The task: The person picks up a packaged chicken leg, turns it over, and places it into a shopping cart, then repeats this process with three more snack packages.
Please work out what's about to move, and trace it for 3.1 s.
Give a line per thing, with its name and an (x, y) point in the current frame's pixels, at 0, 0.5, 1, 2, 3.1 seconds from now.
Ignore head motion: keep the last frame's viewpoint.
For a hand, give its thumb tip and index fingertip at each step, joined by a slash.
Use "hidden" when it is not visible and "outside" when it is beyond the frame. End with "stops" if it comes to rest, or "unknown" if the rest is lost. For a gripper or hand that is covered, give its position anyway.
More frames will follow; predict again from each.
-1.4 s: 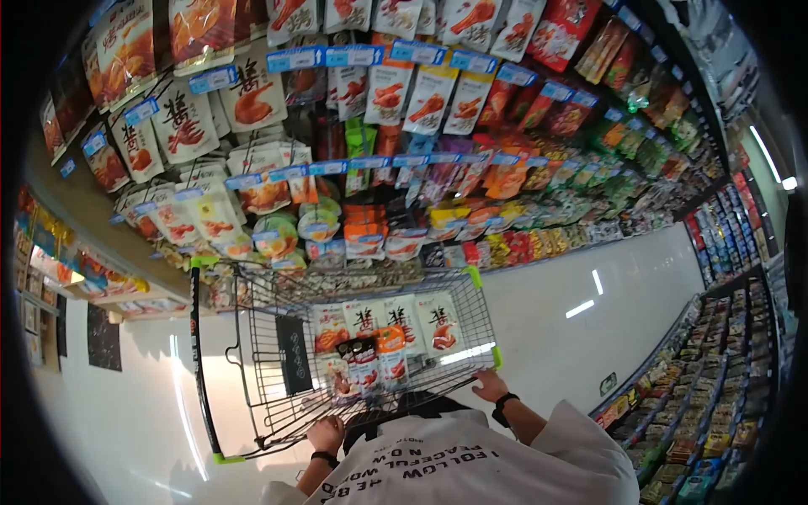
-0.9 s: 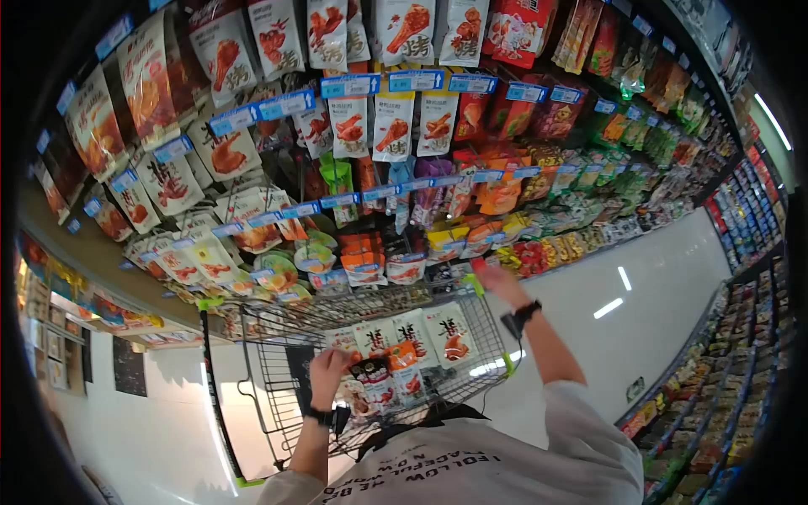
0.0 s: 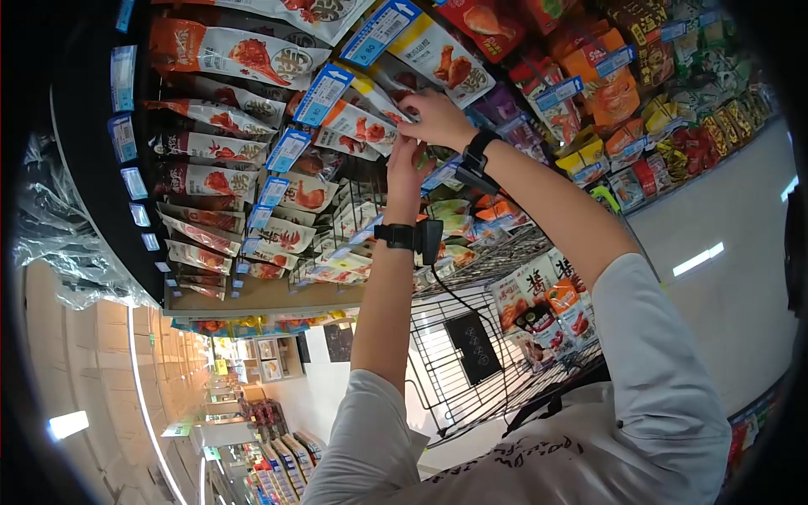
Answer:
yellow and white chicken leg snack package: (383, 102) (393, 108) (394, 143) (425, 402) (414, 428)
left hand: (412, 138)/(411, 124) (396, 163)/(406, 149) (382, 166)/(382, 153) (414, 449)/(411, 427) (404, 465)/(403, 445)
right hand: (400, 124)/(406, 99) (395, 106)/(400, 96) (386, 129)/(393, 128) (405, 391)/(411, 380) (398, 435)/(409, 433)

